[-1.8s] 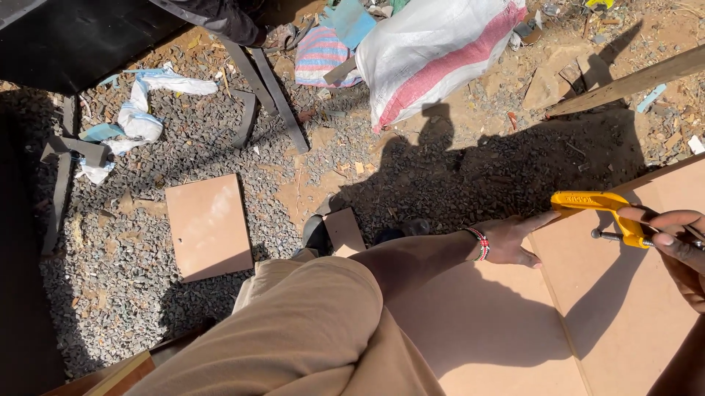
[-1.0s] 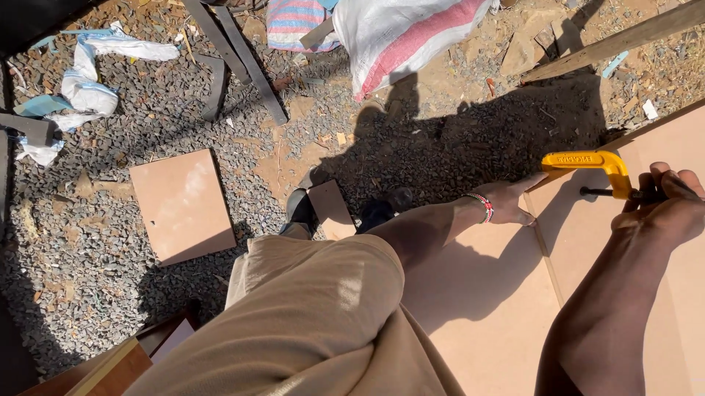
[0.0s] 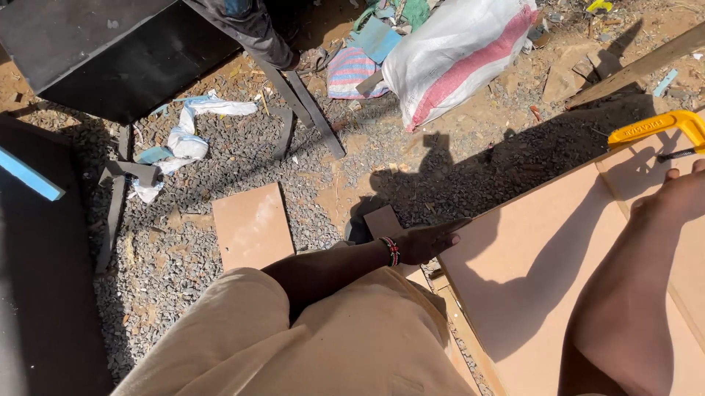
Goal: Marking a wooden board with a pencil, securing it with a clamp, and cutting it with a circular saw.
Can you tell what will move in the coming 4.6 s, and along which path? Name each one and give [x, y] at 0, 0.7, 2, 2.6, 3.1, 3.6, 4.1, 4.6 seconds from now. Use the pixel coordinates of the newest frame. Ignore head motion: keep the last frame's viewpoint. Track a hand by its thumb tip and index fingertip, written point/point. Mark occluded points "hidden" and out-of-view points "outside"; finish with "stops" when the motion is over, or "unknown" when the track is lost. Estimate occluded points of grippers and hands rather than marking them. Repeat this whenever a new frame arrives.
left hand: [459, 239]/[473, 218] [426, 181]/[426, 173] outside outside outside outside outside outside
right hand: outside/[703, 163] outside outside outside outside outside outside outside

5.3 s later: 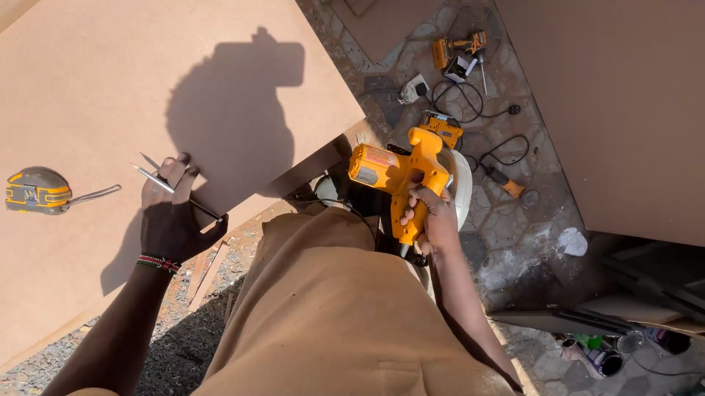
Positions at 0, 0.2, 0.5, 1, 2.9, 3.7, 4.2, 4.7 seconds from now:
grey pencil: [176, 194] [227, 169] [302, 73] [311, 77] hidden [545, 230] [658, 176] [436, 297]
orange circular saw: [416, 179] [449, 123] outside outside hidden hidden hidden hidden
black circular saw power cord with plug: [331, 202] [355, 149] [388, 62] hidden [431, 123] [526, 106] [687, 87] [471, 181]
left hand: [226, 215]/[199, 169] [281, 177]/[241, 140] [337, 64]/[312, 62] [329, 46]/[299, 56] unknown
right hand: [412, 189]/[415, 192] [453, 139]/[454, 138] outside outside [473, 170]/[476, 172] [592, 134]/[519, 119] [554, 104]/[540, 148] [466, 93]/[472, 90]

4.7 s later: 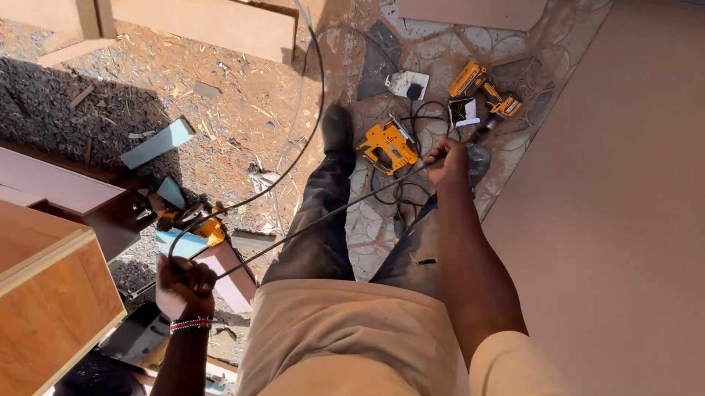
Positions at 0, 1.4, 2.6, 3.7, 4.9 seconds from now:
grey pencil: [149, 286] [386, 123] [391, 121] [381, 118] [372, 117]
white extension socket: [408, 84] [404, 99] [416, 109] [406, 101] [385, 94]
black circular saw power cord with plug: [314, 222] [416, 124] [424, 141] [425, 114] [397, 110]
left hand: [166, 256]/[194, 267] [409, 115]/[401, 129] [421, 121]/[413, 137] [404, 112]/[400, 101] [395, 103]/[376, 93]
right hand: [439, 141]/[447, 144] [412, 108]/[419, 125] [424, 132]/[426, 147] [435, 114]/[424, 111] [416, 117]/[406, 117]

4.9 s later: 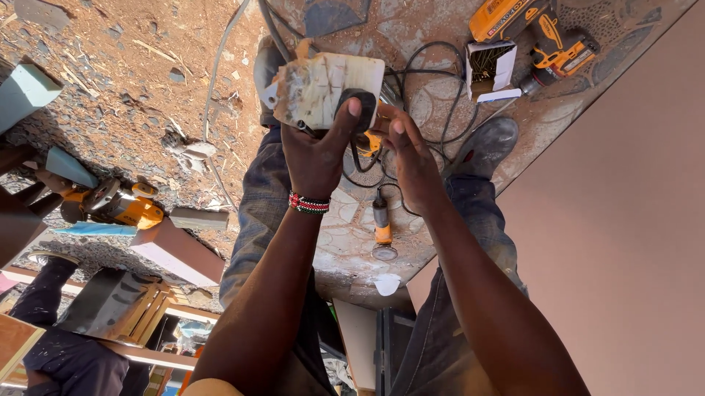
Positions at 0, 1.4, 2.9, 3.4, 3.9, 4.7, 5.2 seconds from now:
grey pencil: [308, 131] [204, 119] [219, 100] [190, 93] [217, 92] [263, 104] [244, 94]
white extension socket: [328, 90] [228, 75] [257, 65] [221, 98] [255, 91] [309, 107] [283, 96]
black circular saw power cord with plug: [357, 110] [272, 94] [264, 94] [231, 125] [265, 121] [318, 137] [285, 127]
black jigsaw power cord with plug: [432, 90] [432, 90] [432, 90] [432, 90] [432, 90] [432, 90] [433, 121]
left hand: [351, 106]/[314, 78] [243, 78]/[220, 69] [234, 92]/[279, 71] [207, 102]/[245, 70] [228, 95]/[272, 68] [275, 106]/[334, 125] [248, 92]/[315, 106]
right hand: [393, 124]/[377, 112] [362, 137]/[356, 126] [374, 173]/[404, 147] [399, 85]/[403, 84] [387, 112]/[374, 124] [468, 224]/[452, 209] [514, 195]/[503, 171]

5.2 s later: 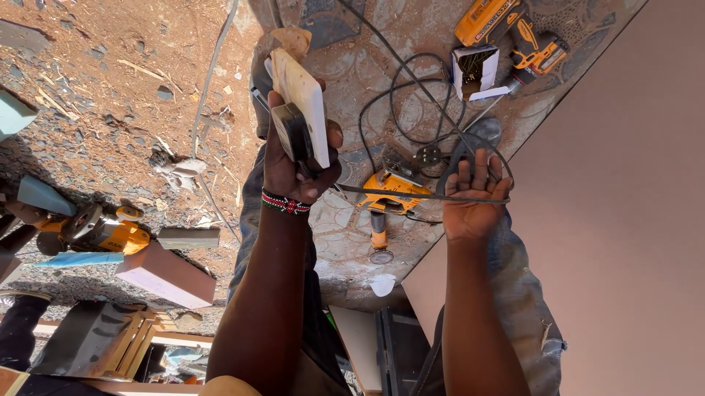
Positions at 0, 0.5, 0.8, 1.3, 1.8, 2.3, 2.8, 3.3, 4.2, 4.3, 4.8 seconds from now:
grey pencil: [262, 101] [275, 106] [275, 105] [314, 128] [257, 105] [264, 107] [270, 109] [343, 176] outside outside hidden
white extension socket: [300, 101] [321, 99] [322, 98] [388, 108] [307, 84] [241, 78] [305, 72] [346, 141] outside hidden outside
black circular saw power cord with plug: [291, 132] [313, 129] [313, 128] [379, 134] [304, 113] [301, 91] [344, 94] [372, 177] outside outside hidden
black jigsaw power cord with plug: [424, 119] [428, 109] [435, 113] [539, 129] [516, 106] [509, 105] [525, 177] [435, 118] hidden hidden hidden
left hand: [264, 100]/[333, 109] [286, 96]/[357, 130] [288, 99]/[354, 128] [340, 108]/[377, 152] [272, 93]/[330, 101] [252, 103]/[202, 90] [293, 90]/[301, 104] [360, 177]/[365, 177] outside outside unknown
right hand: [505, 182]/[493, 160] [534, 176]/[516, 154] [546, 174]/[532, 159] [577, 165]/[562, 166] [465, 173]/[469, 175] [518, 129]/[526, 122] [502, 220]/[500, 205] [516, 278]/[487, 252] unknown

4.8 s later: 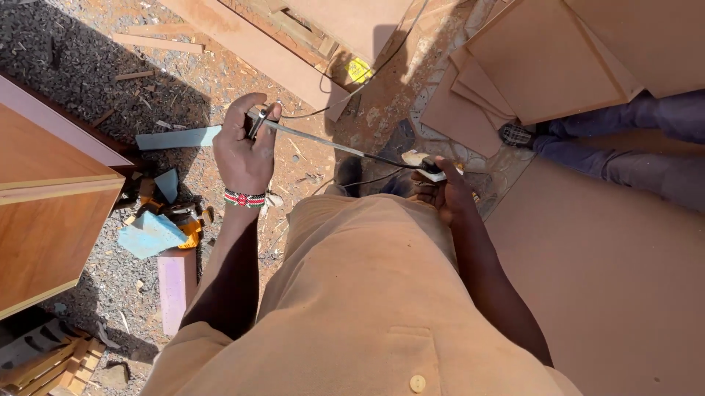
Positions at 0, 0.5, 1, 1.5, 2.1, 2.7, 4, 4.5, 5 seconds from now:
grey pencil: [257, 124] [275, 86] [119, 69] [138, 68] outside outside outside outside outside
white extension socket: [425, 166] [407, 166] [259, 103] [233, 102] hidden hidden hidden hidden hidden
black circular saw power cord with plug: [427, 165] [385, 162] [279, 96] [240, 82] outside outside outside outside hidden
left hand: [276, 105]/[268, 99] [302, 80]/[306, 29] [142, 88]/[143, 86] [145, 56]/[148, 48] outside outside outside outside outside
right hand: [436, 158]/[421, 165] [448, 168]/[440, 177] [501, 168]/[494, 174] [490, 129]/[484, 138] outside outside outside outside outside

